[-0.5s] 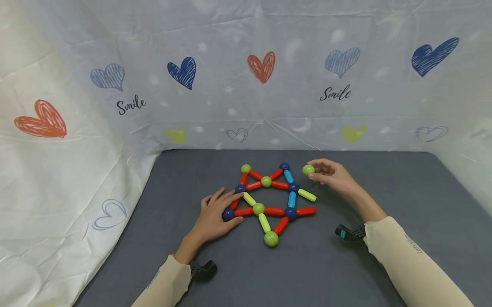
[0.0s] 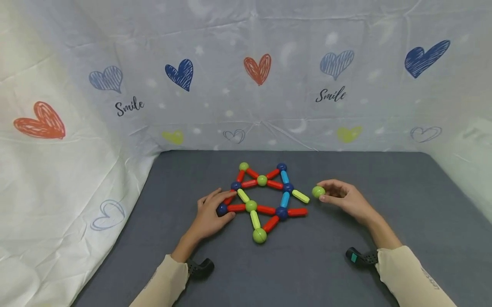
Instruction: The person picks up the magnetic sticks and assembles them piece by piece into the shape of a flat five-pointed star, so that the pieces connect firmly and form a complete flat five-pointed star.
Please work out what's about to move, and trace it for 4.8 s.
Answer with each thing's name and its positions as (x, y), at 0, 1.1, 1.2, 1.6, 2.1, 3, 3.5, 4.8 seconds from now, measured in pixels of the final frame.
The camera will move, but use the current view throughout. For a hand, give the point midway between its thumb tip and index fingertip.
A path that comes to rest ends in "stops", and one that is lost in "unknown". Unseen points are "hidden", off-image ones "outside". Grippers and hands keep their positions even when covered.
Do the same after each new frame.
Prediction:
green magnetic ball: (318, 192) (311, 205) (311, 205) (310, 206) (310, 207) (310, 191) (311, 186) (279, 162)
star of colorful magnetic sticks and balls: (261, 197) (262, 195) (262, 196) (262, 195) (262, 195) (261, 190) (261, 188) (274, 200)
left hand: (234, 204) (235, 199) (244, 201) (287, 211) (290, 210) (243, 199) (246, 203) (254, 215)
right hand: (317, 193) (310, 206) (310, 207) (309, 208) (308, 207) (303, 193) (271, 211) (279, 215)

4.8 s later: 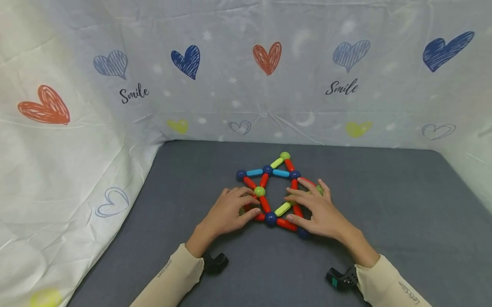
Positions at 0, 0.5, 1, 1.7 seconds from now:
green magnetic ball: (285, 156) (278, 165) stops
star of colorful magnetic sticks and balls: (279, 194) (279, 207) stops
left hand: (258, 209) (264, 205) (269, 193) (267, 194)
right hand: (284, 210) (289, 195) stops

